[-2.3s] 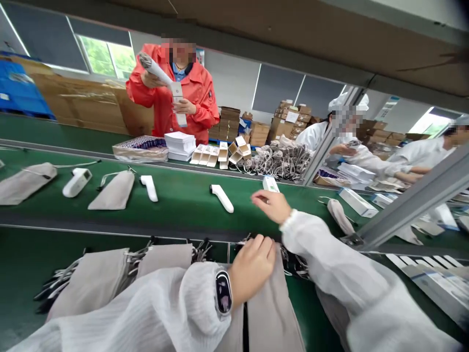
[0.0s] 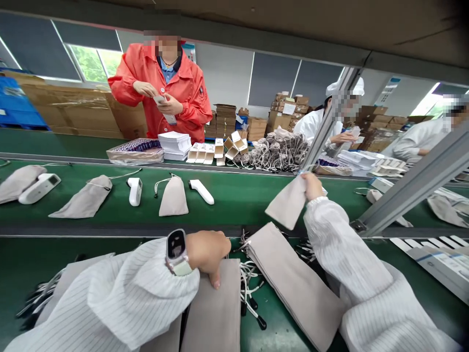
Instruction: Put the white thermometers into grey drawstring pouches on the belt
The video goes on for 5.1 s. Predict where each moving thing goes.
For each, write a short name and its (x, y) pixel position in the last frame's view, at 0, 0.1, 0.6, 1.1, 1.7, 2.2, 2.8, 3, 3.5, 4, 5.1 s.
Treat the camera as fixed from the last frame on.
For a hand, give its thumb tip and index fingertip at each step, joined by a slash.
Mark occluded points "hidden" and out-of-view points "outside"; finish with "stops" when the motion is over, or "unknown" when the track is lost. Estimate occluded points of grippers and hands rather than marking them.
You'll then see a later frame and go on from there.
white thermometer: (202, 191) (202, 191) (202, 191) (224, 192) (264, 177) hidden hidden hidden hidden hidden hidden
white thermometer: (135, 191) (135, 191) (135, 191) (135, 191) (135, 191) (135, 191) (135, 191) (135, 191) (135, 191) (242, 171) hidden
grey drawstring pouch: (280, 210) (280, 208) (329, 204) (329, 204) (329, 204) (329, 204) (329, 204) (329, 204) (329, 204) (329, 204) hidden
grey drawstring pouch: (214, 308) (217, 304) (224, 291) (202, 282) (226, 263) (219, 261) (234, 243) (266, 189) (319, 203) stops
grey drawstring pouch: hidden hidden hidden hidden hidden hidden (222, 288) (222, 288) (218, 280) (216, 265) (243, 253)
left hand: (214, 284)/(217, 262) (218, 266)/(217, 255) (218, 231)/(225, 229) (212, 233)/(218, 237) (245, 218)/(243, 222) (240, 198)/(237, 202) (241, 197)/(247, 206) (238, 229)/(238, 222) (227, 244)/(221, 244) (239, 216)/(236, 221) (235, 219)/(224, 237)

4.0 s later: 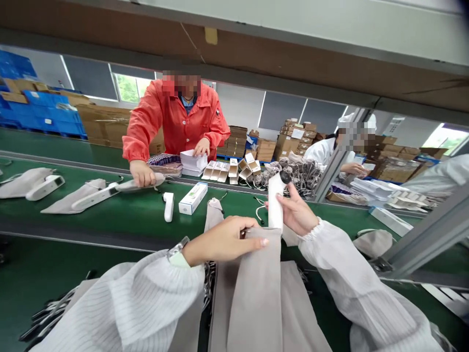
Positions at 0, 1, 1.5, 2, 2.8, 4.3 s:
white thermometer: (169, 205) (169, 205) (169, 205) (169, 205) (215, 210) hidden
grey drawstring pouch: (256, 291) (276, 282) (285, 295) (290, 230) hidden (320, 232)
grey drawstring pouch: hidden hidden hidden (239, 331) (239, 305) (232, 299)
left hand: (268, 242)/(261, 246) (262, 244)/(249, 262) (274, 231)/(280, 243) (232, 273)/(235, 261) (239, 273)/(236, 268) (258, 226)/(257, 232)
right hand: (274, 196)/(280, 179) (309, 190)/(285, 204) (284, 301)/(244, 249) (292, 220)/(297, 213) (239, 203)/(244, 186) (263, 230)/(256, 253)

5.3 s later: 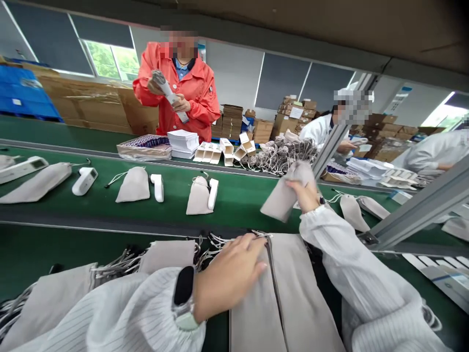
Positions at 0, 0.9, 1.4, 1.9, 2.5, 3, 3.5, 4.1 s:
white thermometer: (213, 193) (231, 191) (266, 187) (281, 195) hidden hidden hidden hidden
grey drawstring pouch: (256, 308) (236, 282) (244, 287) (259, 288) (227, 266) (259, 208) (279, 205) (284, 208)
left hand: (263, 260)/(267, 246) (254, 272)/(254, 261) (257, 255)/(246, 262) (257, 252)/(249, 261) (245, 209)/(242, 213) (269, 253)/(276, 265) (239, 240)/(236, 244) (262, 258)/(262, 263)
right hand: (284, 185)/(292, 172) (241, 190)/(246, 177) (284, 178)/(289, 161) (268, 206)/(279, 187) (268, 196)/(256, 213) (255, 212)/(251, 198) (282, 202)/(287, 194) (312, 179)/(308, 177)

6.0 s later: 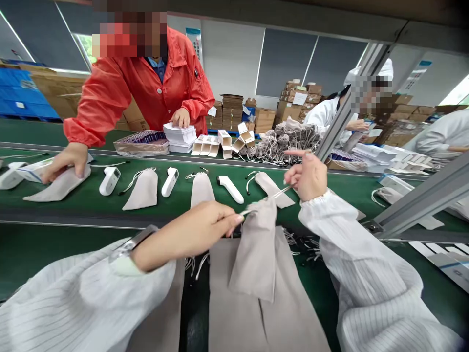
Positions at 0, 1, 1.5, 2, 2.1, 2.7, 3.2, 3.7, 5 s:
white thermometer: (231, 189) (231, 189) (280, 165) (270, 193) (257, 202) hidden hidden hidden hidden
white thermometer: (170, 181) (170, 181) (170, 181) (170, 181) (170, 181) (170, 181) (170, 181) (170, 181) (260, 198)
grey drawstring pouch: (256, 249) (306, 194) hidden hidden hidden hidden hidden hidden hidden
grey drawstring pouch: hidden (263, 300) (263, 300) (266, 297) (260, 289) (216, 287) (265, 256) hidden hidden
grey drawstring pouch: hidden hidden hidden hidden hidden hidden (312, 299) (312, 299) (261, 294)
left hand: (245, 212)/(233, 230) (263, 262)/(268, 250) (252, 243)/(247, 246) (266, 236)/(255, 244) (256, 220)/(251, 230) (239, 201)/(237, 208) (233, 197)/(233, 230) (282, 313)/(279, 288) (254, 230)/(250, 240)
right hand: (302, 156)/(283, 161) (270, 191)/(272, 182) (273, 174)/(280, 157) (276, 165)/(277, 164) (263, 170)/(258, 182) (246, 195)/(241, 233) (267, 213)/(246, 198) unknown

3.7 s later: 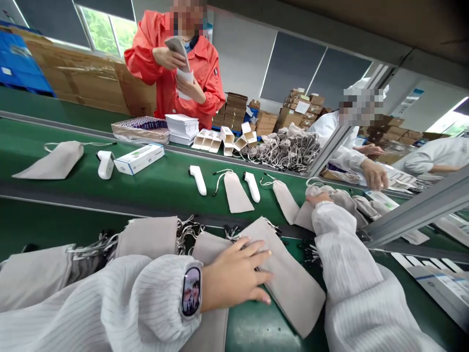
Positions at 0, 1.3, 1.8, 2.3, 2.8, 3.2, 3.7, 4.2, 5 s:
white thermometer: (252, 186) (268, 194) hidden hidden hidden hidden hidden hidden hidden
white thermometer: (198, 179) (198, 179) (198, 179) (198, 179) (198, 179) (262, 183) (272, 186) (248, 193) hidden
grey drawstring pouch: (287, 277) (259, 290) (210, 277) (239, 261) (324, 204) hidden hidden hidden hidden
grey drawstring pouch: hidden hidden (256, 291) (256, 291) (256, 291) (256, 291) (257, 288) (258, 270) (251, 257)
left hand: (275, 308)/(273, 285) (256, 226)/(250, 236) (239, 193)/(237, 199) (244, 197)/(256, 205) (259, 254)/(253, 265) (248, 244)/(249, 238) (251, 241)/(245, 246) (249, 213)/(246, 221) (246, 195)/(252, 214)

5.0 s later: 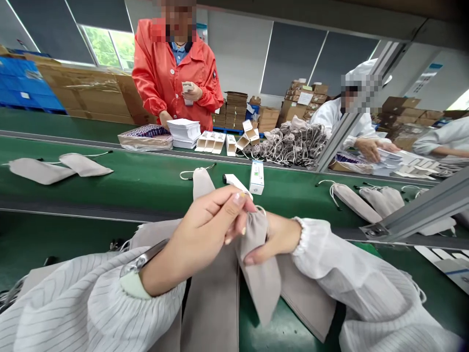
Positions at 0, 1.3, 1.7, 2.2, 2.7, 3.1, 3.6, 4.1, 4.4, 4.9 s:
white thermometer: (236, 184) (275, 186) (271, 195) (280, 197) (271, 209) (265, 212) (269, 210) (270, 207) (270, 208) (280, 198)
grey drawstring pouch: (259, 264) (355, 202) stops
grey drawstring pouch: (308, 298) (299, 290) (286, 295) (292, 297) (290, 309) (290, 309) (290, 309) (290, 309) (290, 309) (290, 300)
left hand: (250, 196)/(258, 216) (276, 273)/(276, 272) (265, 246)/(270, 253) (266, 242)/(271, 253) (278, 247)/(265, 250) (257, 236)/(252, 263) (262, 238)/(254, 263) (263, 240)/(254, 264) (262, 238)/(253, 264) (273, 256)/(270, 261)
right hand: (261, 244)/(241, 222) (258, 188)/(263, 179) (253, 200)/(258, 197) (299, 159)/(285, 166) (290, 169)/(282, 181) (279, 176)/(275, 184) (285, 174)/(281, 181) (284, 174)/(283, 180) (285, 173)/(284, 178) (294, 161)/(290, 168)

